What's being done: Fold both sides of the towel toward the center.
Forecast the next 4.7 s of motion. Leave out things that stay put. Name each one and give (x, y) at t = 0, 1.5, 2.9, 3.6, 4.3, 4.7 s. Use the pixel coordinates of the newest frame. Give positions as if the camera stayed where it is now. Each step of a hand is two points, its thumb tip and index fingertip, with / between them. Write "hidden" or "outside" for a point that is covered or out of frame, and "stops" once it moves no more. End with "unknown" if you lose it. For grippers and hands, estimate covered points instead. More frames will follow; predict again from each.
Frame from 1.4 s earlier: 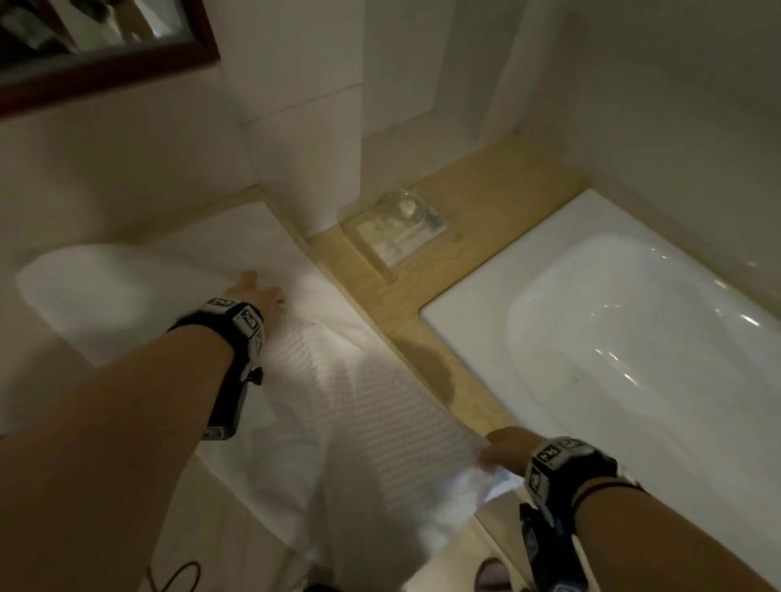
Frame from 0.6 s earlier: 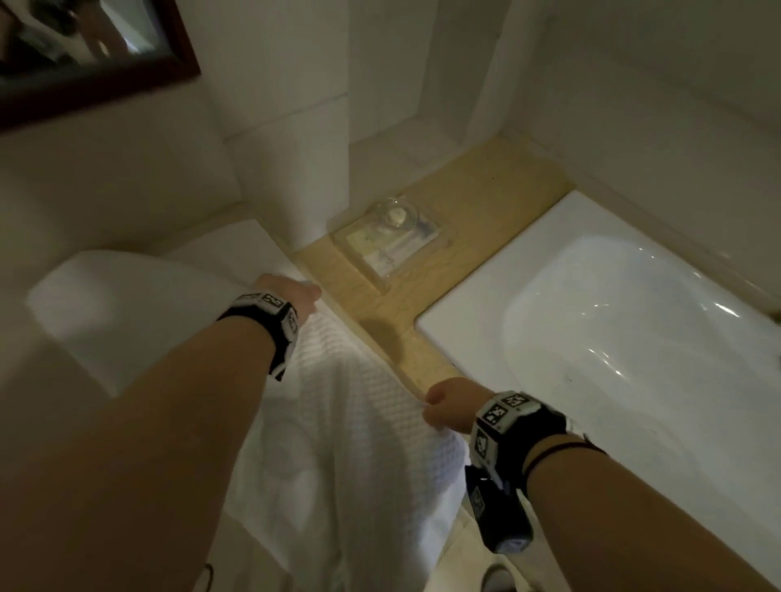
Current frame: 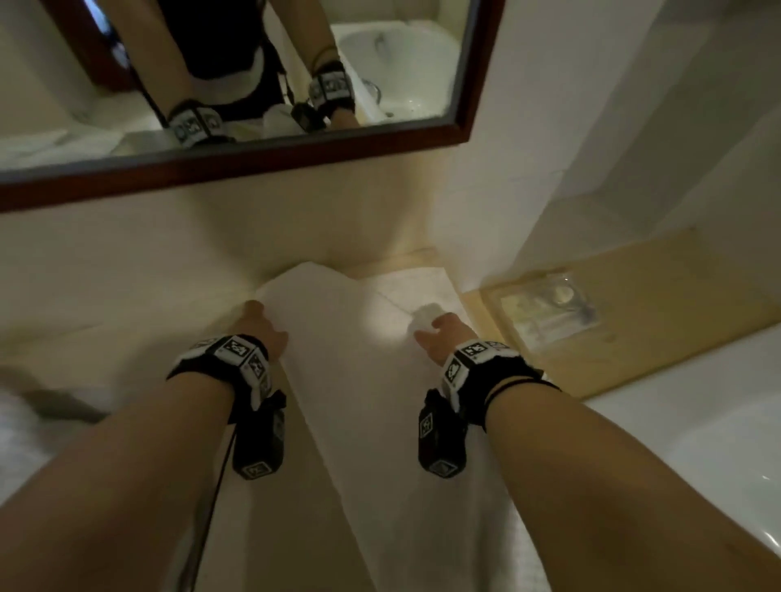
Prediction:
white textured towel: (384, 433) (394, 407) (409, 421) (439, 455) (447, 501) (467, 561)
left hand: (281, 335)/(255, 307) (309, 294)/(299, 297) (377, 349)/(366, 313) (386, 344)/(367, 314) (368, 513)/(334, 467) outside/(345, 543)
right hand: (414, 330)/(431, 314) (458, 293)/(442, 278) (443, 326)/(457, 354) (526, 450)/(542, 468) (544, 543)/(555, 507) outside

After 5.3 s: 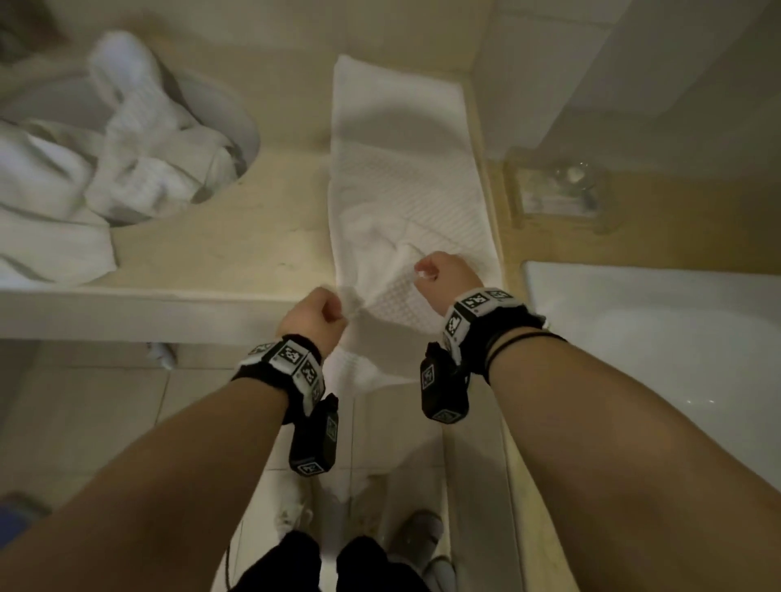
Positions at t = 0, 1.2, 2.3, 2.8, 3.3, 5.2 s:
white textured towel: (409, 226) (408, 229) (407, 239) (403, 239) (407, 244) (397, 209)
left hand: (344, 318)/(338, 309) (351, 322)/(339, 319) (316, 324)/(315, 323) (324, 333)/(317, 330) (303, 268)/(299, 280) (336, 110)/(323, 115)
right hand: (418, 277)/(415, 270) (478, 312)/(505, 298) (456, 331)/(467, 328) (458, 337)/(469, 334) (499, 280)/(499, 281) (454, 108)/(458, 133)

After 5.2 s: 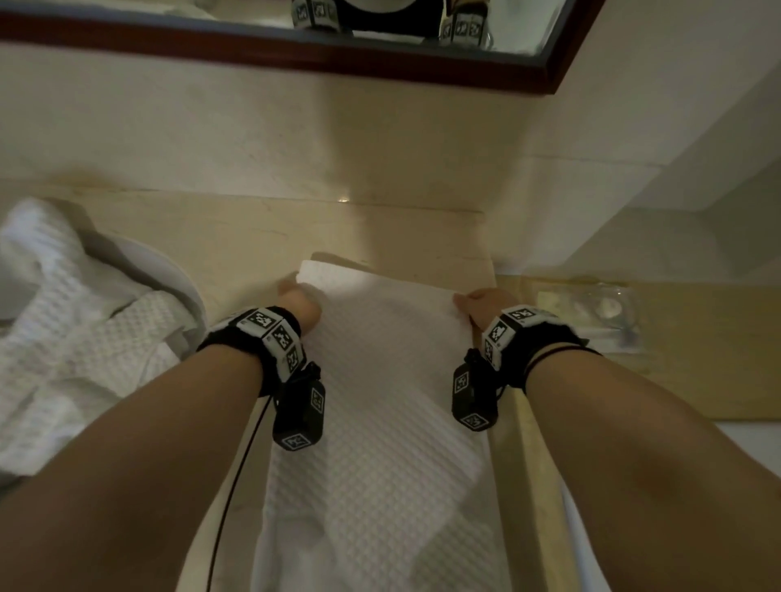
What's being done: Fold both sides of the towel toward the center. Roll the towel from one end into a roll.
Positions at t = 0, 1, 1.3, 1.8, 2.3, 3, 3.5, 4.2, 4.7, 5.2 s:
white textured towel: (384, 433) (368, 403) (374, 388) (370, 379) (376, 387) (355, 395) (361, 433) (346, 464) (343, 452) (341, 446)
left hand: (303, 301)/(290, 295) (303, 312)/(283, 295) (300, 282)/(283, 269) (291, 186)/(259, 175) (296, 286)/(282, 280) (278, 328)/(255, 329) (272, 431)/(236, 401) (209, 542)/(202, 530) (238, 499)/(204, 474) (237, 448)/(221, 444)
right hand: (458, 289)/(464, 306) (430, 279)/(438, 282) (428, 280)/(456, 284) (441, 244)/(445, 244) (448, 335)/(465, 335) (448, 349)/(449, 354) (449, 446)/(457, 461) (435, 582)/(440, 572) (453, 518)/(455, 512) (432, 468)/(440, 472)

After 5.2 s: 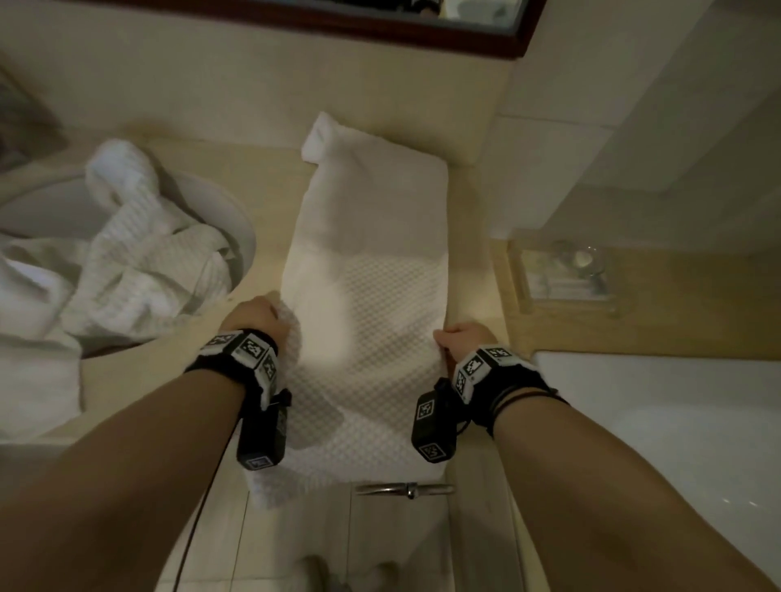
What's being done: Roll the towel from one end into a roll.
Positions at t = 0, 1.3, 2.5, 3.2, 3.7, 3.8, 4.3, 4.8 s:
white textured towel: (364, 317) (368, 314) (368, 255) (363, 307) (362, 306) (360, 313) (357, 317) (364, 296)
left hand: (283, 314)/(268, 317) (353, 327)/(341, 265) (358, 229)/(354, 183) (369, 270)/(365, 234) (311, 385)/(303, 335) (284, 403)/(271, 341) (280, 373)/(284, 327) (296, 258)/(312, 248)
right hand: (435, 330)/(441, 344) (382, 313)/(401, 274) (387, 211)/(406, 190) (393, 291)/(404, 260) (399, 395)/(413, 347) (404, 412)/(431, 369) (416, 364)/(434, 366) (432, 281)/(435, 269)

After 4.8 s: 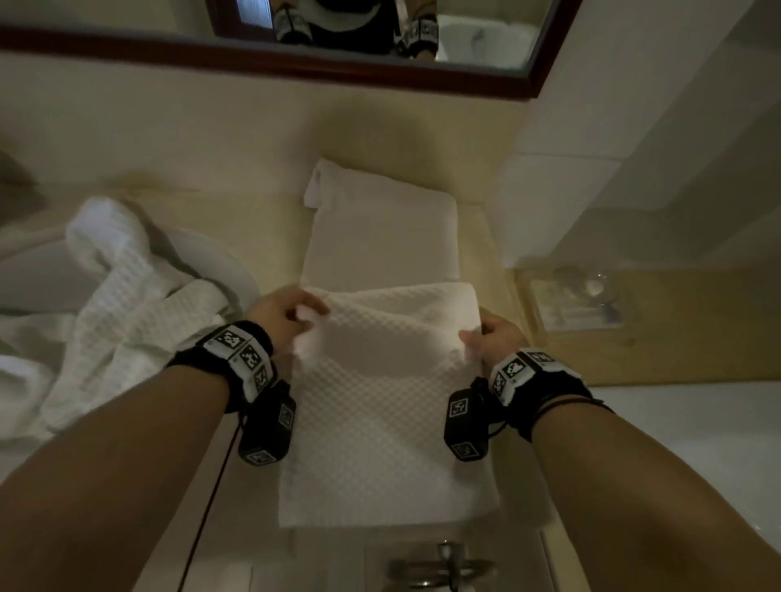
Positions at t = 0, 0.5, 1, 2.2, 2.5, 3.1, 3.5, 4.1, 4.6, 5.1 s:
white textured towel: (384, 360) (389, 341) (389, 311) (382, 336) (381, 360) (389, 363) (393, 352) (385, 353) (378, 345) (381, 368)
left hand: (309, 325)/(325, 312) (330, 314)/(310, 302) (290, 279)/(290, 243) (360, 481)/(354, 430) (306, 564)/(313, 517) (311, 525)/(339, 456) (308, 493)/(329, 432) (288, 475)/(302, 470) (315, 446)/(311, 451) (322, 465)/(316, 459)
right hand: (457, 338)/(457, 322) (441, 298)/(446, 305) (445, 262)/(436, 269) (435, 480)/(434, 425) (427, 524)/(433, 468) (479, 514)/(466, 476) (448, 530)/(423, 476) (448, 463)/(444, 448) (414, 453)/(420, 444) (437, 502)/(427, 492)

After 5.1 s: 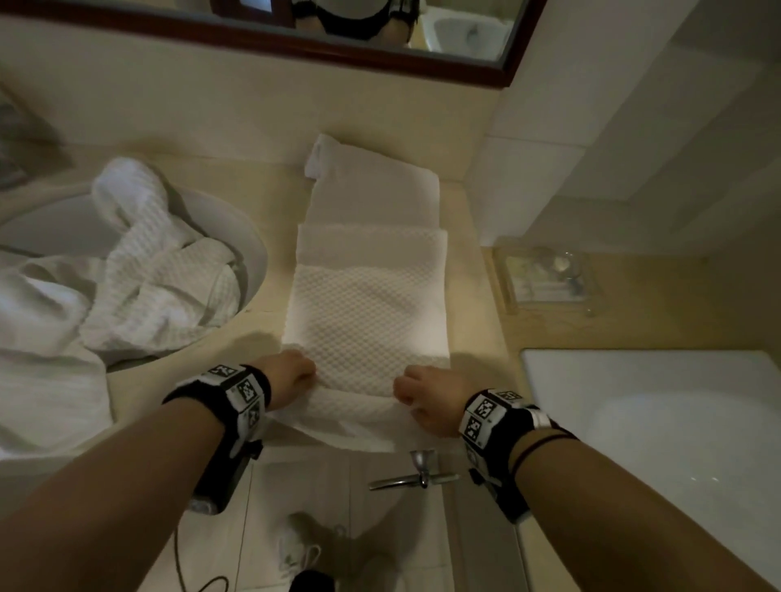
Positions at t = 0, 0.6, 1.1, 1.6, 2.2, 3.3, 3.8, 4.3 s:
white textured towel: (370, 303) (370, 303) (374, 296) (370, 285) (367, 275) (378, 260) stops
left hand: (320, 376)/(314, 375) (280, 424)/(313, 399) (317, 402)/(303, 382) (313, 381)/(312, 370) (339, 363)/(335, 355) (345, 370)/(351, 334) (352, 336)/(358, 322) (351, 344)/(358, 300)
right hand: (412, 407)/(404, 401) (441, 434)/(419, 425) (439, 409)/(427, 388) (402, 400)/(399, 384) (389, 383)/(383, 363) (404, 328)/(395, 321) (388, 350)/(385, 320) (382, 321)/(387, 317)

